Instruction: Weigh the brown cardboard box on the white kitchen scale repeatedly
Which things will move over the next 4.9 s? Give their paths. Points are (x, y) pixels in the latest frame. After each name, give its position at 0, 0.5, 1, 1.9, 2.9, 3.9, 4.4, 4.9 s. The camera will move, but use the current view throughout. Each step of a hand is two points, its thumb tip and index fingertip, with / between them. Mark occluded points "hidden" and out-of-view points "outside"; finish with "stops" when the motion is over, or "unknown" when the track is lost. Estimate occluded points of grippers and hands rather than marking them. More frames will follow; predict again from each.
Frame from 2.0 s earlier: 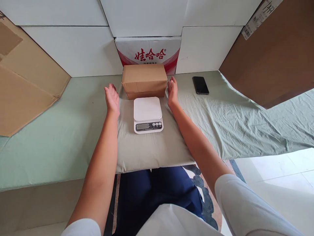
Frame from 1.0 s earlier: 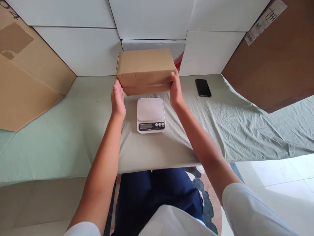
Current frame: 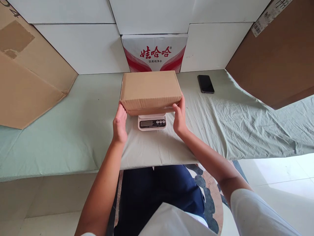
small brown cardboard box: (151, 92) (151, 93) (150, 93) (151, 92) (149, 92) (148, 77) stops
left hand: (116, 118)/(126, 98) (111, 114)/(121, 96) (116, 112)/(128, 99) (118, 111)/(128, 98) (131, 111)/(128, 99) (136, 82)/(131, 80) (135, 86)/(133, 84) unknown
right hand: (174, 104)/(177, 88) (182, 98)/(182, 88) (178, 100)/(176, 89) (173, 103)/(172, 91) (167, 105)/(171, 89) (163, 80)/(167, 69) (162, 82)/(165, 75) (163, 83)/(163, 76)

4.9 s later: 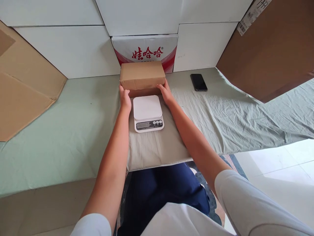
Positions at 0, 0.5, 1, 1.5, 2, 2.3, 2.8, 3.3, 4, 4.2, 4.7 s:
small brown cardboard box: (143, 79) (142, 79) (143, 64) (146, 90) (146, 94) stops
right hand: (157, 83)/(157, 76) (158, 82)/(158, 75) (165, 77)/(165, 63) (167, 110)/(170, 90) (166, 109)/(168, 93) (166, 109)/(169, 92) (169, 108)/(169, 92) (187, 98)/(184, 87) (182, 100)/(179, 91) (182, 100)/(179, 91) (180, 100)/(176, 92)

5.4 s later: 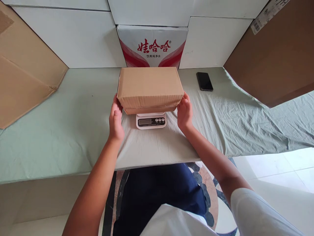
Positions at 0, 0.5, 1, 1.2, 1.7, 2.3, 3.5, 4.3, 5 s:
small brown cardboard box: (150, 90) (150, 90) (150, 90) (150, 90) (150, 89) (147, 64) (148, 74) (145, 67) (150, 85)
left hand: (116, 111)/(120, 94) (110, 112)/(119, 94) (114, 112)/(125, 97) (116, 113)/(126, 97) (117, 112)/(126, 95) (115, 70)/(124, 68) (83, 82)/(98, 74) (115, 72)/(123, 70) (116, 111)/(123, 93)
right hand: (185, 99)/(179, 92) (185, 99)/(180, 92) (179, 102)/(174, 90) (178, 103)/(175, 90) (175, 104)/(172, 92) (170, 73)/(170, 62) (203, 70)/(203, 65) (165, 68)/(166, 62) (172, 105)/(177, 86)

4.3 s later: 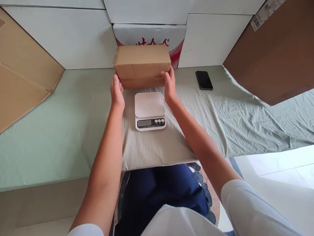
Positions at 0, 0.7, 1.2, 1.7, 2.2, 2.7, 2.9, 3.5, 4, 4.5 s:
small brown cardboard box: (143, 67) (148, 86) (148, 90) stops
left hand: (112, 73)/(120, 70) (114, 114)/(121, 94) (114, 115)/(122, 98) (114, 114)/(120, 98) (114, 114)/(121, 97) (100, 118)/(102, 96) (99, 117)/(103, 96) (108, 116)/(114, 96) (106, 115)/(117, 96) (108, 115)/(120, 97)
right hand: (164, 67)/(164, 61) (171, 106)/(176, 86) (171, 108)/(174, 90) (169, 108)/(174, 90) (169, 109)/(174, 90) (190, 102)/(198, 86) (190, 100)/(195, 87) (178, 103)/(180, 90) (177, 104)/(178, 90) (176, 104)/(176, 89)

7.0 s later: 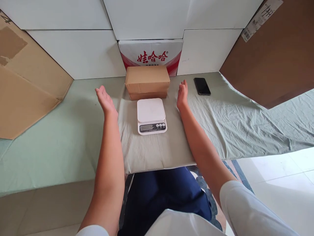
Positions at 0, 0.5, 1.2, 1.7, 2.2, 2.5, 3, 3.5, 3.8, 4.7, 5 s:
small brown cardboard box: (148, 82) (148, 82) (147, 82) (147, 82) (147, 82) (147, 82) (147, 82) (148, 82) (146, 78) (151, 98) (150, 98)
left hand: (91, 93)/(103, 86) (103, 90)/(116, 85) (124, 88)/(131, 87) (124, 88)/(131, 87) (124, 88)/(131, 86) (122, 88)/(131, 86) (121, 87)/(129, 85) (124, 87)/(131, 85) (124, 88)/(129, 83) (129, 122)/(130, 106) (129, 121)/(130, 106)
right hand: (179, 83)/(182, 79) (175, 85)/(176, 80) (164, 87)/(162, 79) (164, 86)/(162, 80) (164, 86)/(162, 80) (164, 86)/(163, 79) (163, 87)/(163, 78) (162, 87)/(163, 80) (164, 85)/(165, 75) (170, 113)/(173, 97) (169, 112)/(173, 98)

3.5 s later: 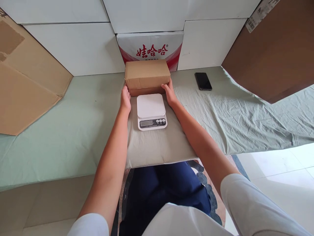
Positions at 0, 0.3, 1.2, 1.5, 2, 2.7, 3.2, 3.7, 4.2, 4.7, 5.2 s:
small brown cardboard box: (148, 77) (145, 73) (150, 94) stops
left hand: (124, 83)/(131, 81) (124, 84)/(129, 79) (129, 117)/(129, 101) (129, 117)/(129, 101) (128, 115)/(128, 100) (110, 115)/(107, 97) (115, 114)/(115, 97) (113, 114)/(122, 99) (113, 113)/(125, 101) (114, 114)/(127, 102) (114, 117)/(127, 101)
right hand: (162, 83)/(163, 75) (164, 80)/(165, 69) (170, 108)/(173, 92) (169, 107)/(173, 93) (170, 107)/(172, 93) (180, 103)/(183, 90) (178, 103)/(177, 90) (178, 102)/(176, 90) (178, 103)/(176, 89) (176, 103)/(176, 89) (174, 104)/(172, 92)

